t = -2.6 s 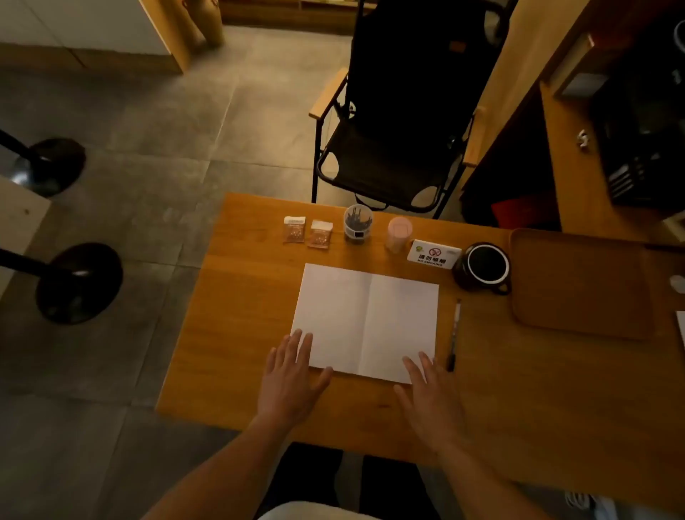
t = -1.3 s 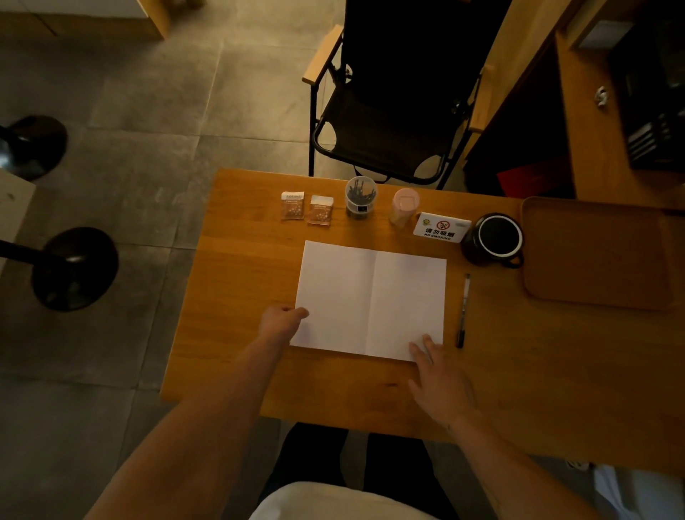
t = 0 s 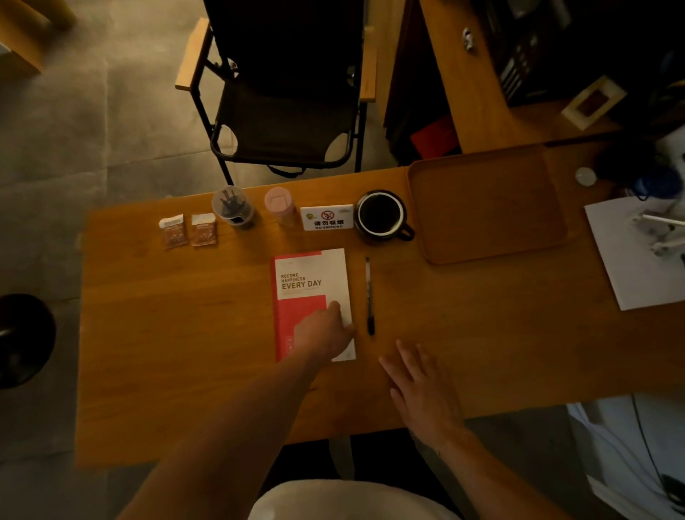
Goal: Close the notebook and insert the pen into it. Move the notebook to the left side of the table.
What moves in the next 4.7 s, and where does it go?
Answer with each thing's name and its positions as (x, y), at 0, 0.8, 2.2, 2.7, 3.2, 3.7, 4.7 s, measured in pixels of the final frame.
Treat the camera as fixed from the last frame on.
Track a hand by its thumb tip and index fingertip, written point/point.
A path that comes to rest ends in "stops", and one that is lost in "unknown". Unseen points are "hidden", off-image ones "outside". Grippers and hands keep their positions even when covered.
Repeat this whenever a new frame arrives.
red and white notebook: (314, 305) (313, 309) (318, 334) (323, 351) (323, 334) (324, 339) (292, 354)
pen: (369, 296) (374, 289) (295, 253) (287, 280) hidden hidden (241, 273)
left hand: (355, 320)/(339, 315) (301, 288)/(284, 248) (294, 297)/(280, 270) (286, 307)/(287, 299) (283, 291)/(285, 286) (288, 290)/(290, 286) (243, 298)/(246, 293)
right hand: (390, 387)/(384, 352) (365, 281)/(372, 264) (296, 252)/(297, 234) (284, 257)/(284, 261) (277, 261)/(278, 268) (282, 261)/(283, 270) (297, 349)/(315, 317)

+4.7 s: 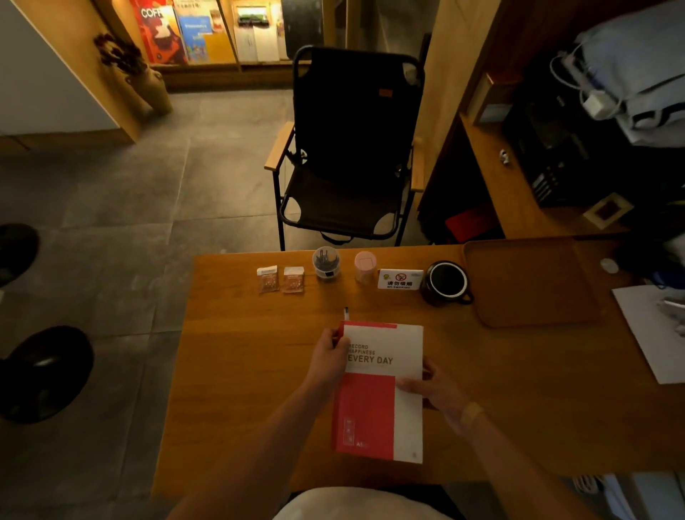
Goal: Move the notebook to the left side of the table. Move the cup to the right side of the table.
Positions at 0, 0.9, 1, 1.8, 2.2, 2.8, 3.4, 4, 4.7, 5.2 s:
red and white notebook: (380, 391) (372, 400) (366, 409) (269, 429) (221, 432) (219, 389) (223, 370) (216, 364) (211, 359) (211, 359)
pen: (347, 315) (318, 323) (311, 330) (224, 341) (190, 346) (194, 328) (200, 317) (195, 313) stops
left hand: (347, 337)/(348, 333) (329, 429)/(324, 407) (322, 441)/(317, 420) (207, 453)/(208, 432) (165, 448)/(165, 429) (174, 404)/(176, 388) (184, 387)/(180, 371) (190, 419)/(175, 379) (187, 423)/(173, 394) (221, 480)/(224, 463)
right hand: (394, 384)/(402, 360) (397, 395)/(398, 366) (391, 403)/(390, 372) (277, 438)/(295, 393) (228, 450)/(248, 402) (230, 399)/(237, 372) (234, 380)/(254, 343) (215, 413)/(238, 365) (228, 421)/(239, 386) (283, 475)/(294, 459)

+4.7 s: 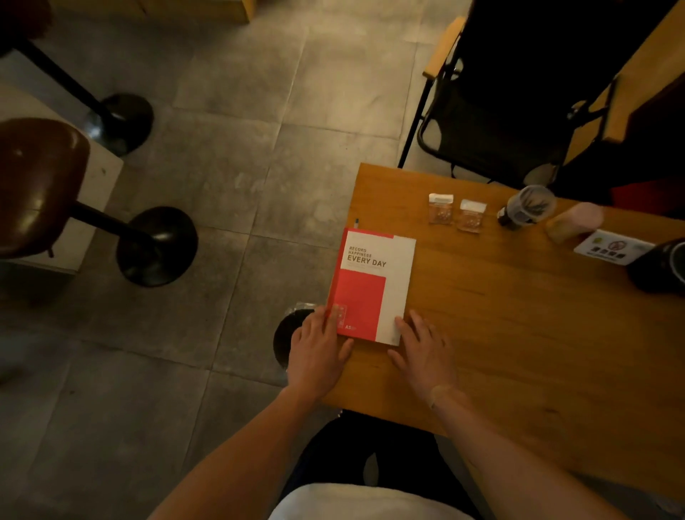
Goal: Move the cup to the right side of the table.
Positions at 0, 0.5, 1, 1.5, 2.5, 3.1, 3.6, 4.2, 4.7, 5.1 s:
black mug: (660, 268) (660, 268) (660, 268) (660, 268) (660, 268) (660, 268) (658, 258) (653, 257) outside outside
left hand: (352, 339)/(335, 306) (395, 407)/(387, 389) (522, 445)/(508, 410) (627, 487)/(600, 448) (614, 395)/(590, 372) outside outside outside outside outside
right hand: (389, 348)/(399, 316) (460, 422)/(460, 408) (615, 516)/(603, 490) outside outside outside (684, 391)/outside stops

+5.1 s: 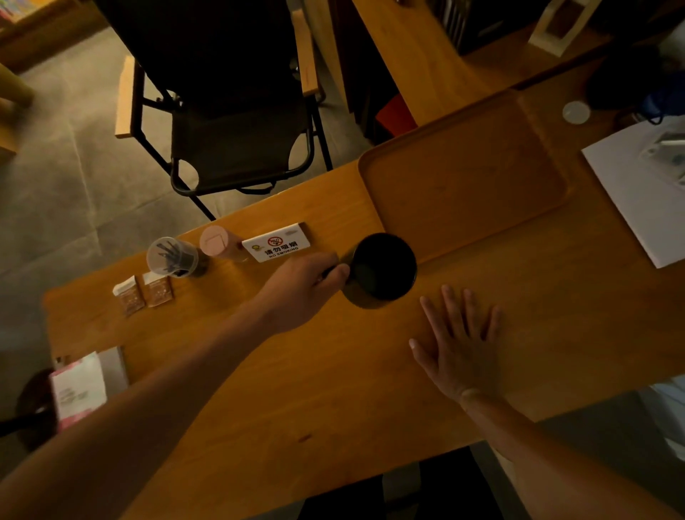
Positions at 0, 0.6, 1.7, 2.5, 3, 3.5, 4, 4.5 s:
black mug: (379, 270) (387, 307) (388, 305) (411, 311) (519, 273) (584, 234) (592, 228) (596, 225)
left hand: (347, 269)/(337, 288) (350, 306)/(348, 327) (354, 309)/(351, 316) (386, 326)/(387, 342) (494, 279)/(500, 297) (554, 243)/(551, 264) (567, 233)/(546, 257) (584, 232)/(551, 235)
right hand: (414, 340)/(430, 296) (413, 341)/(430, 297) (413, 341)/(431, 296) (564, 308)/(591, 274) (592, 302)/(618, 271) stops

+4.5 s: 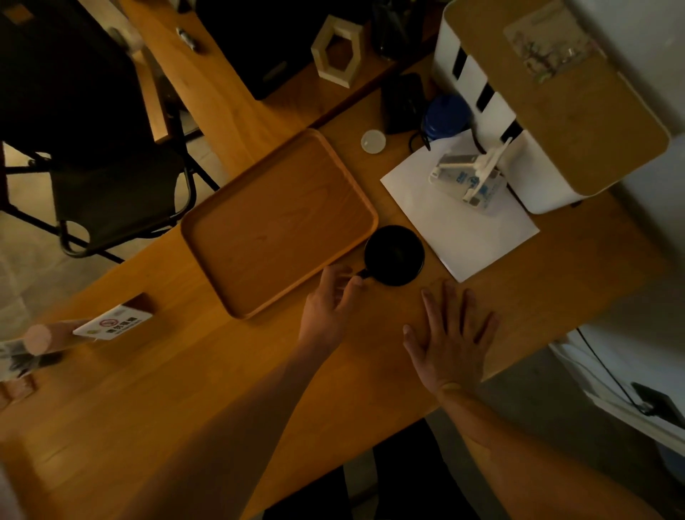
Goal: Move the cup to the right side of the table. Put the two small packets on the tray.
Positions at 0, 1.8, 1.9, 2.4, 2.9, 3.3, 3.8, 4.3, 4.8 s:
small clear packet with white label: outside outside outside outside outside outside outside (22, 381) (5, 392)
small clear packet with white label: (20, 387) (20, 387) (20, 387) (20, 387) (20, 387) (20, 387) (19, 391) (40, 381) hidden

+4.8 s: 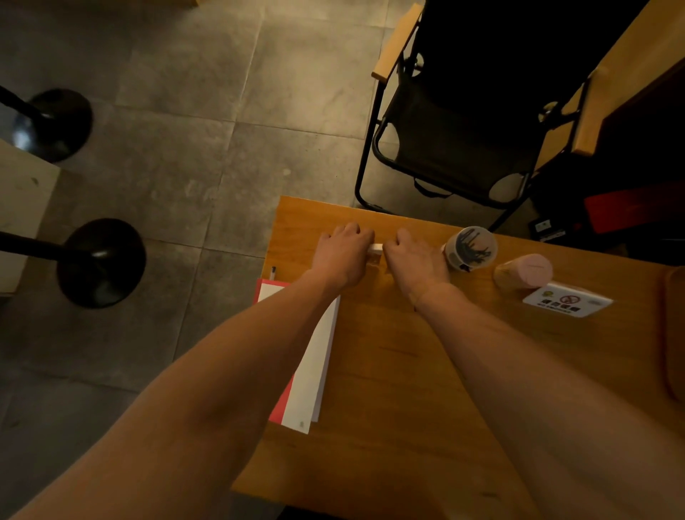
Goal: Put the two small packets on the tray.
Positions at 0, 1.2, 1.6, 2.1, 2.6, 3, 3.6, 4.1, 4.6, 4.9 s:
small clear packet with white label: (374, 254) (499, 472) outside outside outside outside outside outside outside outside
small clear packet with white label: hidden (576, 519) outside outside outside outside outside outside outside outside
left hand: (365, 250)/(370, 241) (506, 482)/(509, 467) outside outside outside outside outside outside outside outside
right hand: (394, 262)/(389, 250) outside/(600, 516) outside outside outside outside outside outside outside outside

